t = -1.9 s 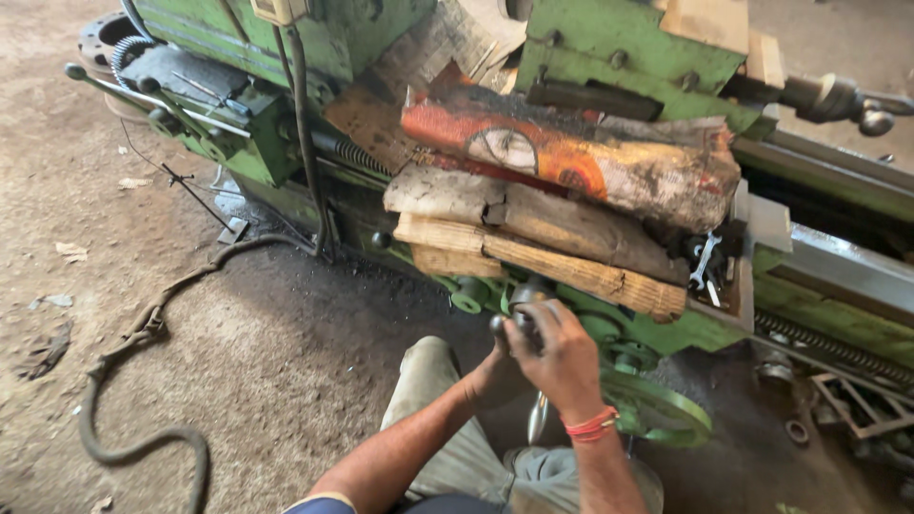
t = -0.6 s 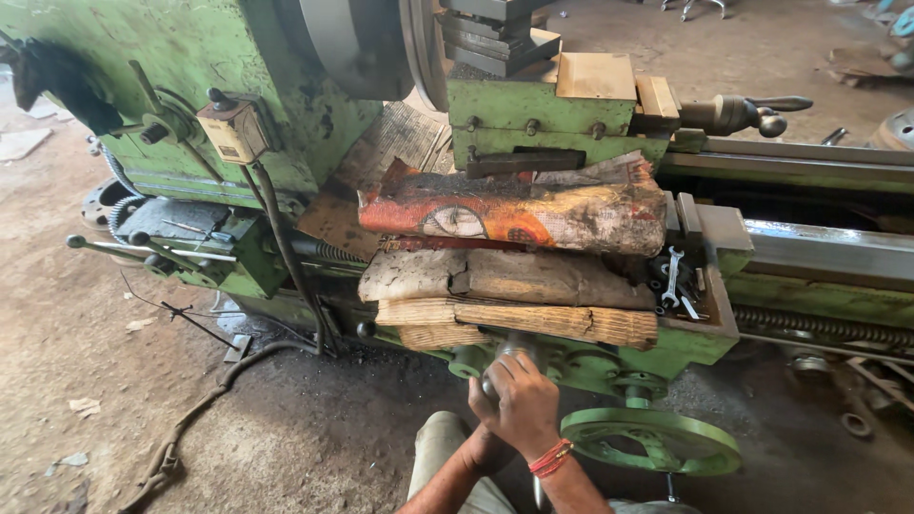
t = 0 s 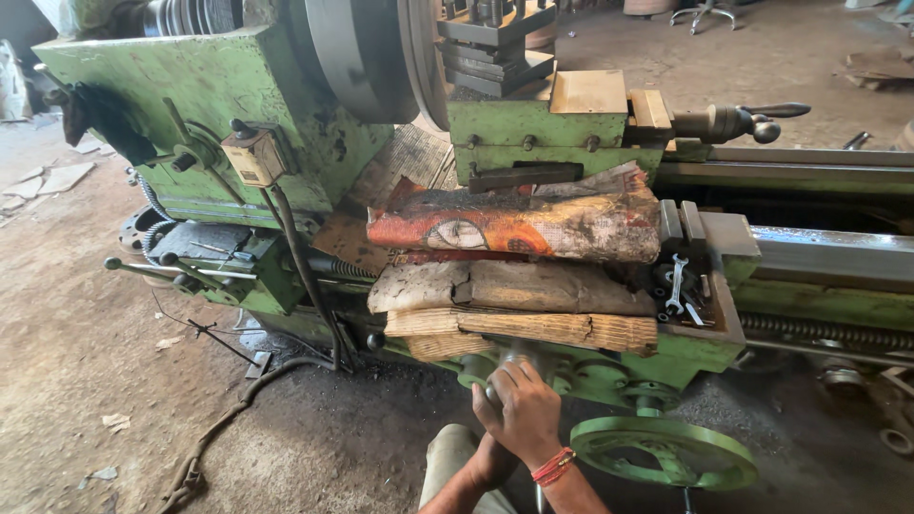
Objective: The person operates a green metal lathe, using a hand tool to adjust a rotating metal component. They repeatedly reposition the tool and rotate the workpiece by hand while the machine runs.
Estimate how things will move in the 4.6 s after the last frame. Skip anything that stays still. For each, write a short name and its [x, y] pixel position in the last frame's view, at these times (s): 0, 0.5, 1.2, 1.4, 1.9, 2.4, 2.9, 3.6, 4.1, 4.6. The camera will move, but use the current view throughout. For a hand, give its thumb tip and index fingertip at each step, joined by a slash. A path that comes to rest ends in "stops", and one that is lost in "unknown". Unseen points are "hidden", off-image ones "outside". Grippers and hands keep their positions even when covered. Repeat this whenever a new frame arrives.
left hand: [541, 434]/[551, 411] [535, 429]/[544, 407] [527, 425]/[534, 404] [527, 427]/[534, 406] [524, 423]/[539, 409] [521, 416]/[540, 407] [515, 412]/[538, 405] [510, 407]/[535, 403] [507, 405]/[531, 401] [506, 404]/[528, 401]
right hand: [476, 388]/[494, 389] [477, 387]/[494, 387] [475, 386]/[492, 388] [476, 387]/[493, 388] [481, 388]/[496, 388] [487, 389]/[500, 386] [488, 388]/[501, 387] stops

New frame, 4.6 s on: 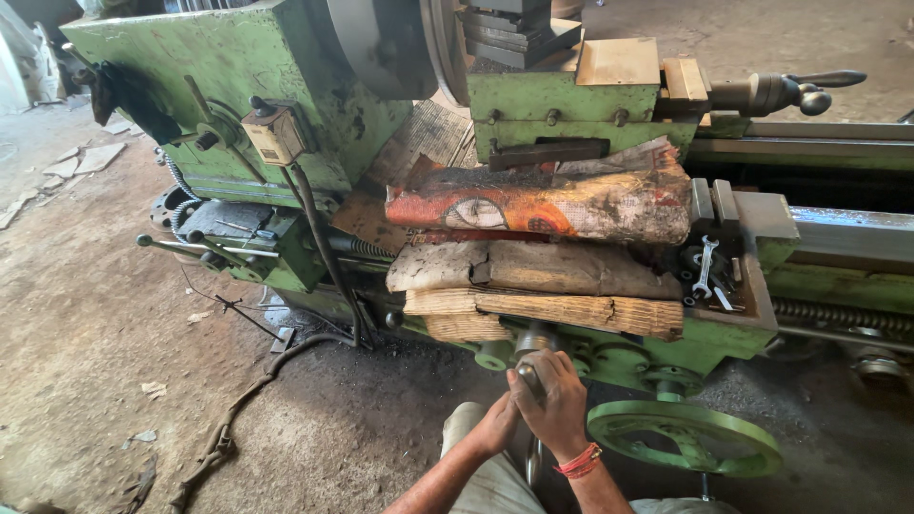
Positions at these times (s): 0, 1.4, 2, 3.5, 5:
left hand: [523, 385]/[545, 383] [523, 391]/[543, 400] [523, 392]/[540, 403] [525, 390]/[537, 410] [530, 395]/[528, 412]
right hand: [511, 372]/[523, 369] [518, 376]/[527, 373] [520, 376]/[530, 376] [526, 380]/[536, 380] [534, 384]/[539, 381]

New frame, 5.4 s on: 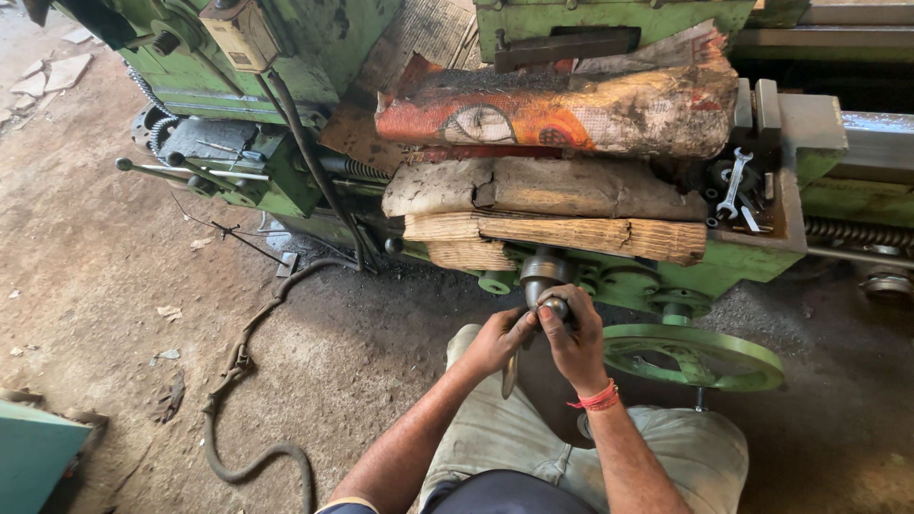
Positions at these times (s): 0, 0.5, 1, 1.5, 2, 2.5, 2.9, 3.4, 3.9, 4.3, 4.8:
left hand: [535, 316]/[533, 332] [536, 316]/[533, 331] [538, 314]/[531, 330] [537, 316]/[526, 330] [537, 320]/[519, 331] [537, 319]/[517, 329] [539, 316]/[515, 327] [540, 315]/[518, 325] [539, 314]/[516, 322] [541, 314]/[522, 315] [541, 317]/[520, 314]
right hand: [542, 306]/[544, 304] [545, 307]/[545, 303] [549, 307]/[548, 303] [546, 298]/[557, 298] [543, 300]/[555, 301] [547, 297]/[557, 304] [549, 294]/[557, 302] [551, 294]/[558, 300] stops

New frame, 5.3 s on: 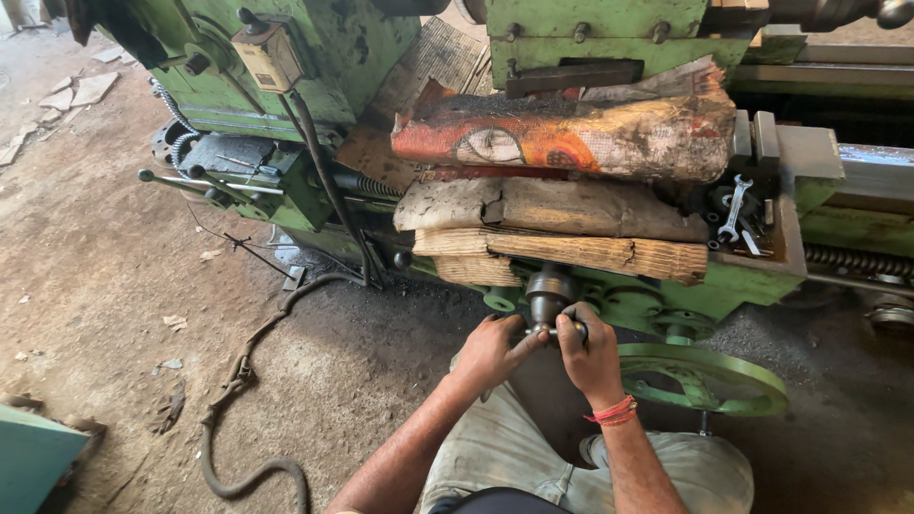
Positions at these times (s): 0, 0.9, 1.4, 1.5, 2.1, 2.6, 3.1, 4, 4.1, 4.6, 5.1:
right hand: [563, 316]/[563, 323] [565, 320]/[563, 325] [566, 320]/[564, 325] [567, 320]/[564, 326] [570, 320]/[565, 326] [571, 320]/[568, 332] [571, 323]/[566, 336] stops

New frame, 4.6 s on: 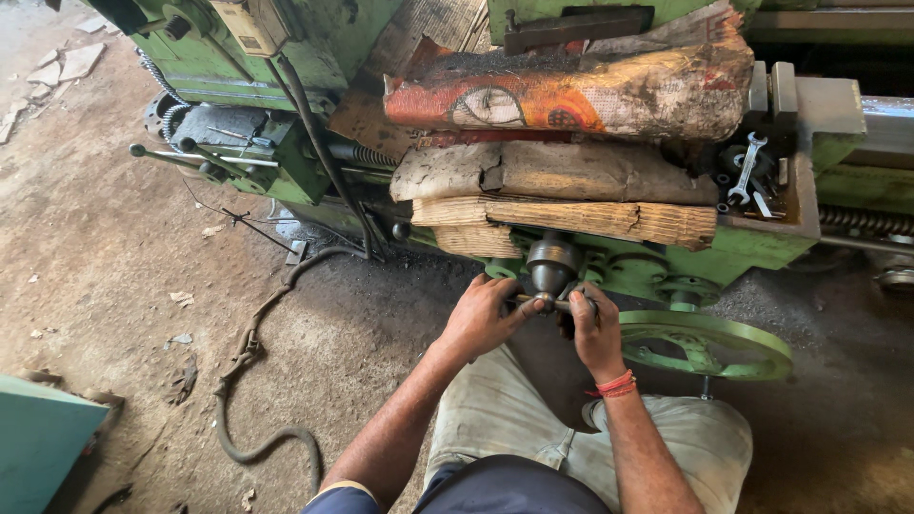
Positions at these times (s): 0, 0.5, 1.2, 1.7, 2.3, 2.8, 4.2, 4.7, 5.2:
left hand: [542, 308]/[515, 294] [539, 306]/[517, 294] [534, 303]/[519, 292] [532, 303]/[519, 292] [531, 301]/[519, 292] [531, 300]/[519, 290] [531, 295]/[517, 284] [519, 283]/[515, 282] [489, 262]/[500, 272]
right hand: [575, 294]/[567, 307] [575, 294]/[565, 309] [577, 295]/[566, 308] [578, 295]/[567, 310] [578, 296]/[564, 312] [579, 296]/[562, 313] [579, 297]/[551, 316] stops

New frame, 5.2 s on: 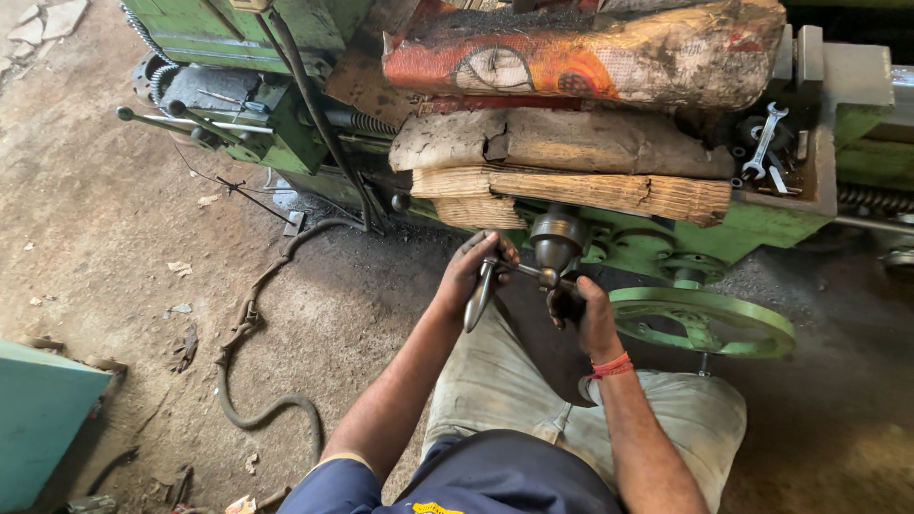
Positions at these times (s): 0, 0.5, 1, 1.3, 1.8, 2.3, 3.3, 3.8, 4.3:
left hand: [490, 236]/[502, 246] [488, 231]/[491, 268] [490, 227]/[491, 266] [491, 227]/[491, 265] [492, 227]/[492, 265] [496, 229]/[496, 270] [499, 228]/[503, 267] stops
right hand: [584, 277]/[554, 295] [586, 282]/[552, 297] [585, 280]/[554, 300] [584, 280]/[554, 299] [572, 286]/[571, 285] [554, 301]/[567, 292] [551, 289]/[565, 290] stops

